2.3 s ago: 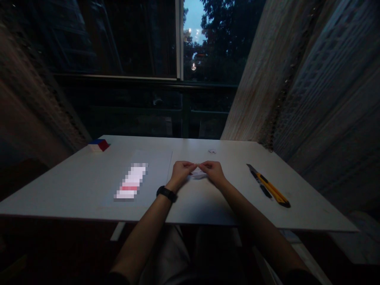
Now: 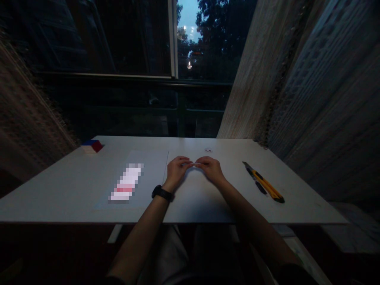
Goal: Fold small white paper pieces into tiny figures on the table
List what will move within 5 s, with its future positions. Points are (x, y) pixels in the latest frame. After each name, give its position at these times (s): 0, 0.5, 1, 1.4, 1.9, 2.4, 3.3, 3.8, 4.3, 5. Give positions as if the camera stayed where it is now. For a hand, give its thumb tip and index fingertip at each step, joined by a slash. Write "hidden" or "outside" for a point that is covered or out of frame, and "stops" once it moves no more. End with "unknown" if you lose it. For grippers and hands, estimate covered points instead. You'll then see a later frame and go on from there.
small folded white paper: (194, 165) (196, 166) (197, 166) (198, 169) (200, 171) (199, 174) (193, 169) (191, 168) (193, 168) (191, 171)
left hand: (193, 165)/(192, 164) (197, 169)/(196, 164) (198, 166)/(196, 173) (199, 169)/(196, 177) (201, 171)/(197, 179) (202, 176)/(197, 182) (194, 163)/(192, 170) (191, 161)/(189, 167) (193, 161)/(192, 166) (197, 171)/(195, 164)
right hand: (195, 164)/(195, 164) (195, 166)/(197, 167) (197, 164)/(199, 167) (196, 165)/(197, 166) (195, 166)/(198, 168) (195, 168)/(198, 168) (192, 168)/(195, 175) (190, 170)/(194, 176) (189, 171)/(191, 174) (191, 176)/(196, 177)

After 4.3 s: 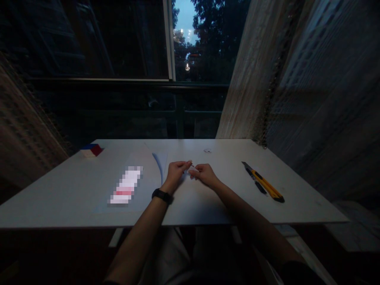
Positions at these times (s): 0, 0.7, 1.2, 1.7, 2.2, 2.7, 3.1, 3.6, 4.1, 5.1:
left hand: (192, 162)/(191, 167) (196, 172)/(194, 166) (192, 167)/(190, 162) (194, 166)/(191, 162) (194, 166)/(190, 162) (192, 163)/(189, 160) stops
right hand: (189, 172)/(191, 176) (190, 178)/(196, 179) (187, 176)/(187, 179) (187, 173)/(188, 178) (188, 172)/(191, 176) (193, 163)/(193, 163) (194, 163)/(196, 162) (195, 162)/(194, 163) (194, 165)/(194, 163) (196, 163)/(197, 159)

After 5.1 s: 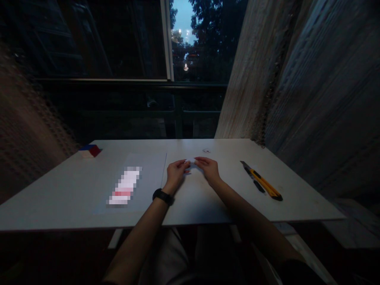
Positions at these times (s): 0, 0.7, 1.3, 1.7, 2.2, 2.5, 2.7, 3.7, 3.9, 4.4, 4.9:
right hand: (195, 163)/(196, 159) (197, 163)/(200, 157) (192, 168)/(193, 163) (193, 170)/(193, 162) (193, 169)/(192, 162) (195, 166)/(191, 162) (194, 166)/(191, 162) (193, 165)/(194, 166) stops

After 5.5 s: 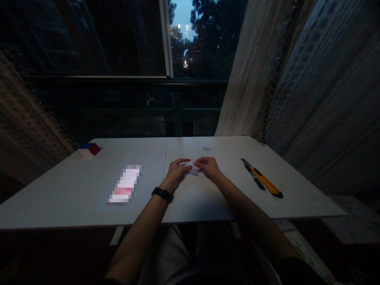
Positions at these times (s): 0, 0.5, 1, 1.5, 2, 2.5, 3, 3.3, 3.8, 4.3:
right hand: (194, 163)/(195, 164) (193, 163)/(196, 164) (193, 162)/(196, 161) (193, 161)/(194, 162) (193, 162)/(193, 163) (194, 163)/(196, 162) (194, 163)/(198, 160) (193, 165)/(198, 160) (193, 165)/(197, 162) (191, 171)/(193, 162)

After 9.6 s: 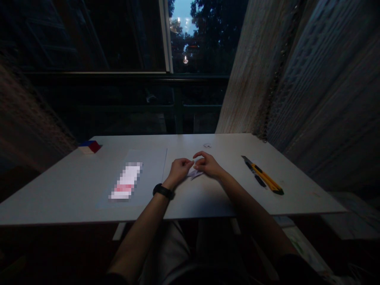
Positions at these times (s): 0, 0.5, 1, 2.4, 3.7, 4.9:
right hand: (195, 168)/(195, 159) (195, 168)/(195, 159) (195, 171)/(195, 159) (192, 169)/(191, 161) (188, 167)/(188, 164) (188, 164)/(188, 164)

